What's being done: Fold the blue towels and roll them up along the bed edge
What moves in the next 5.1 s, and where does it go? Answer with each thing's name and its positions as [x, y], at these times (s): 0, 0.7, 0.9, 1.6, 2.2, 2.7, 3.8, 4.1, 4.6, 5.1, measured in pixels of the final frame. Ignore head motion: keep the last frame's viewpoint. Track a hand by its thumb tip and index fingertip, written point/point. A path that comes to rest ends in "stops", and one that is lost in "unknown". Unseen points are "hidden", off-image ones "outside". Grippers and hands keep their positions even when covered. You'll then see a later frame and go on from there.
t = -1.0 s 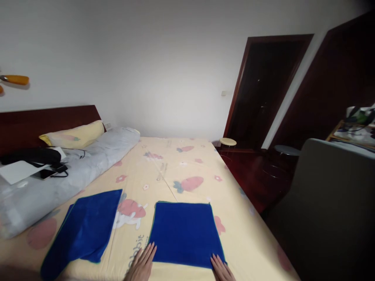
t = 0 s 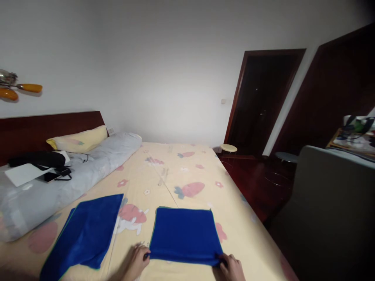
blue towel with green trim: [185, 236] [185, 233] [185, 233] [186, 233] [186, 232] [185, 227] [185, 227] [185, 226] [184, 245] [184, 238]
left hand: [145, 255]/[150, 255] [160, 249]/[159, 241] [163, 252]/[167, 243] [172, 267]/[175, 249] [148, 253]/[158, 247] [150, 235]/[154, 230] [155, 251]/[162, 237] [153, 242]/[159, 232] [142, 265]/[152, 258] [147, 242]/[151, 239]
right hand: [223, 260]/[218, 258] [206, 255]/[209, 257] [205, 253]/[208, 246] [192, 271]/[192, 253] [220, 263]/[212, 251] [219, 242]/[212, 235] [208, 254]/[208, 239] [217, 249]/[210, 237] [221, 272]/[215, 264] [220, 248]/[217, 242]

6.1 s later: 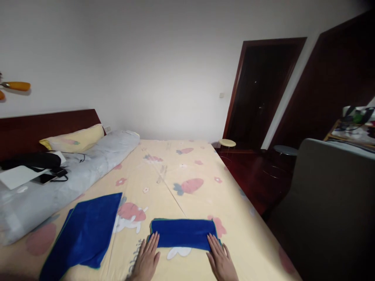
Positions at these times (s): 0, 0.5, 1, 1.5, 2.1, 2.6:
left hand: [156, 252]/[160, 237] [147, 249]/[159, 240] [149, 241]/[150, 240] [162, 242]/[168, 225] [154, 248]/[161, 232] [144, 248]/[155, 238]
right hand: [207, 254]/[207, 237] [219, 250]/[211, 241] [216, 238]/[214, 235] [193, 242]/[189, 225] [211, 245]/[206, 230] [212, 241]/[208, 238]

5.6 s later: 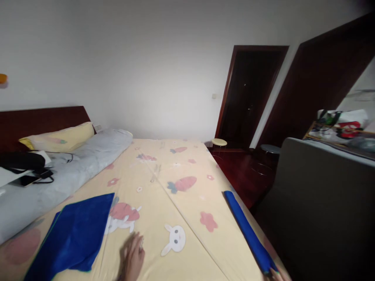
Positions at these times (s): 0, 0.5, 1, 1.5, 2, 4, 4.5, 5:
blue towel with green trim: [81, 230] [80, 228] [89, 234] [159, 243] [182, 247] [174, 251] [176, 238] [176, 236]
left hand: [139, 249]/[143, 237] [88, 253]/[91, 252] [124, 218]/[126, 217] [181, 236]/[183, 234] [155, 237]/[155, 243] [131, 230]/[130, 233] [135, 205]/[133, 206] [135, 204]/[135, 205]

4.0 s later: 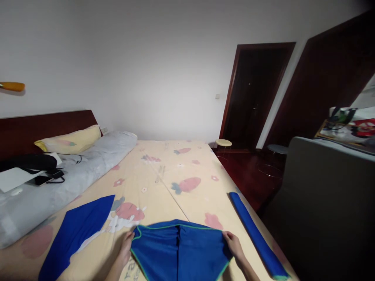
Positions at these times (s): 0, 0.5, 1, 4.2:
blue towel with green trim: [179, 251] [181, 239] [180, 237] [180, 226]
left hand: [136, 229]/[136, 233] [141, 205]/[139, 206] [140, 204]/[140, 205] [140, 202]/[137, 198]
right hand: [221, 230]/[221, 238] [222, 215]/[221, 217] [224, 209]/[224, 210] [220, 212]/[219, 209]

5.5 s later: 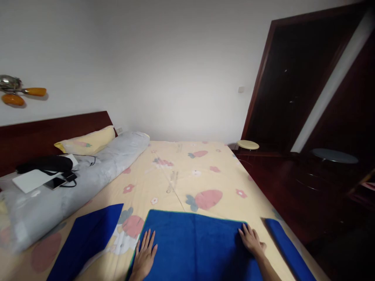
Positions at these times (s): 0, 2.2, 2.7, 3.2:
blue towel with green trim: [195, 248] [197, 264] stops
left hand: [156, 246]/[154, 232] outside/[156, 266] outside/[161, 266] outside/[175, 261]
right hand: [240, 228]/[241, 225] outside unknown

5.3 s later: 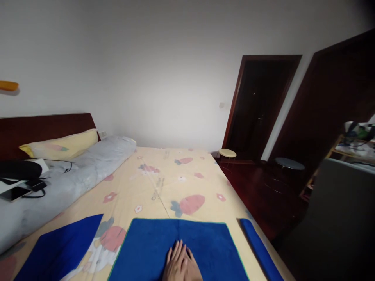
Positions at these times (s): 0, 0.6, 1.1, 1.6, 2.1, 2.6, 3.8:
blue towel with green trim: [179, 253] [179, 254] [179, 249] [179, 245] [179, 246] [179, 244] [170, 253]
left hand: [183, 260]/[186, 245] [138, 253]/[138, 239] [170, 244]/[173, 232] [145, 232]/[144, 222] [156, 237]/[154, 220] [159, 233]/[159, 219] [172, 279]/[173, 258]
right hand: [176, 265]/[173, 249] [218, 255]/[222, 241] [185, 248]/[184, 233] [206, 236]/[208, 225] [195, 237]/[197, 224] [197, 238]/[195, 225] [202, 253]/[206, 239]

